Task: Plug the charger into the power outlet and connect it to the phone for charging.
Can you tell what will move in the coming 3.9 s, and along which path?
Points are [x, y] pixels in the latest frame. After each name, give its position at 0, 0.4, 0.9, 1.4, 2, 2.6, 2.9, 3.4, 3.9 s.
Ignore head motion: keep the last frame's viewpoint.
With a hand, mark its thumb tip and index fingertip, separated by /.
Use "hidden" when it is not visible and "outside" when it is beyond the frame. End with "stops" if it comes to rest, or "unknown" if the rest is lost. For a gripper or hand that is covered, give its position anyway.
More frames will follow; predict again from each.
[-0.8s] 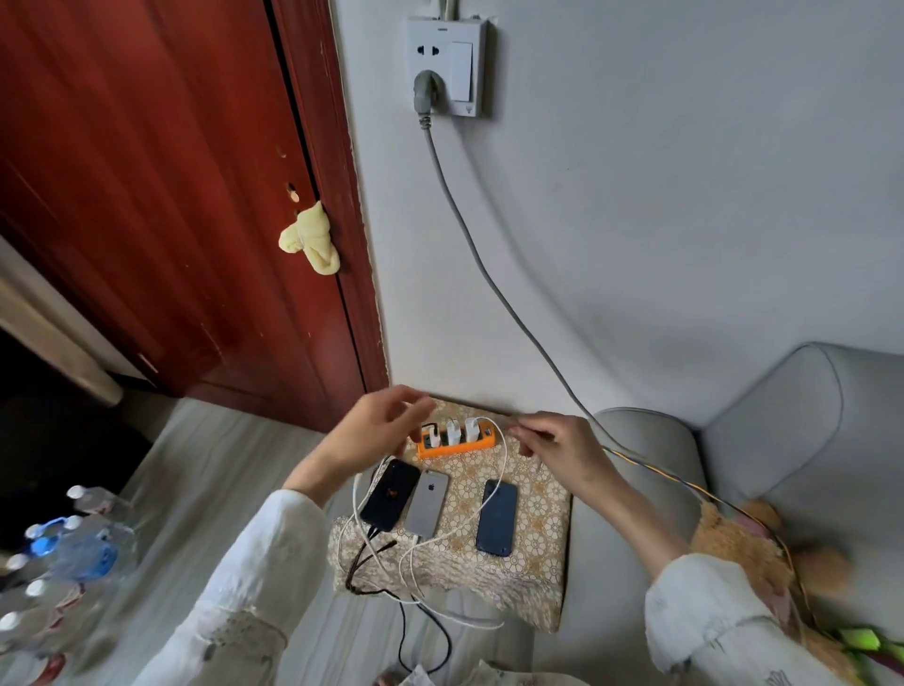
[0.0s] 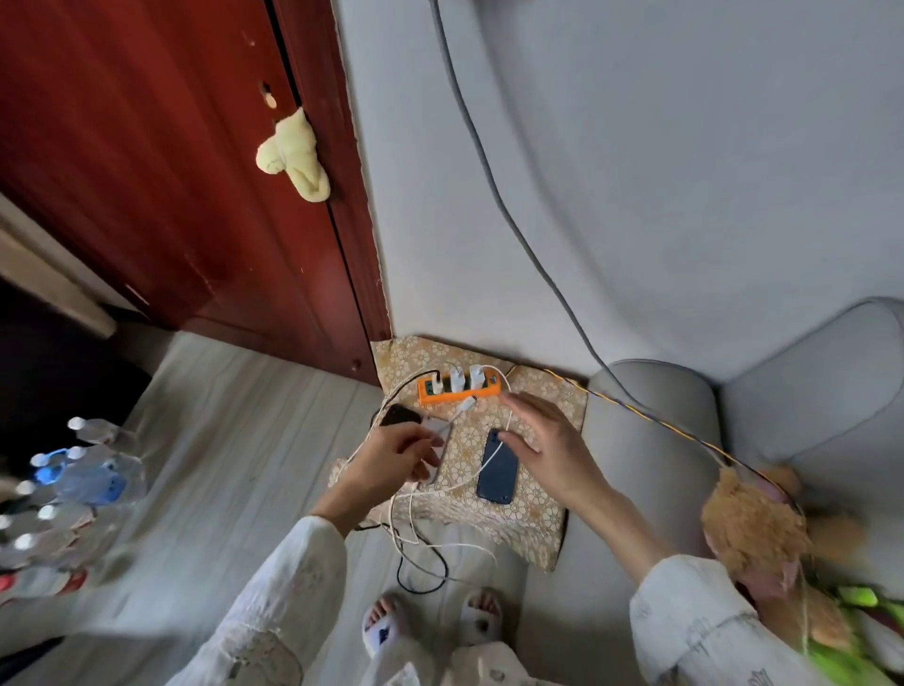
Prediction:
dark blue phone: [497, 468] [497, 468] [498, 463] [515, 482] [505, 477] [515, 472] [514, 480] [473, 457] [462, 458]
white charging cable: [466, 482] [463, 464] [459, 476] [461, 473] [465, 473] [467, 473] [467, 480] [443, 477] [447, 477]
left hand: [427, 439]/[445, 446] [426, 469]/[437, 459] [426, 484]/[430, 499] [461, 491]/[465, 485] [481, 489]/[485, 486] [481, 487]/[480, 498] [477, 511]/[474, 501] [387, 494]/[407, 452] [399, 490]/[407, 453]
right hand: [497, 435]/[496, 392] [516, 469]/[518, 467] [474, 468]/[525, 458] [509, 462]/[507, 488] [502, 455]/[495, 483] [502, 457]/[502, 474] [493, 473]/[509, 487] [454, 463]/[493, 458] [448, 464]/[479, 456]

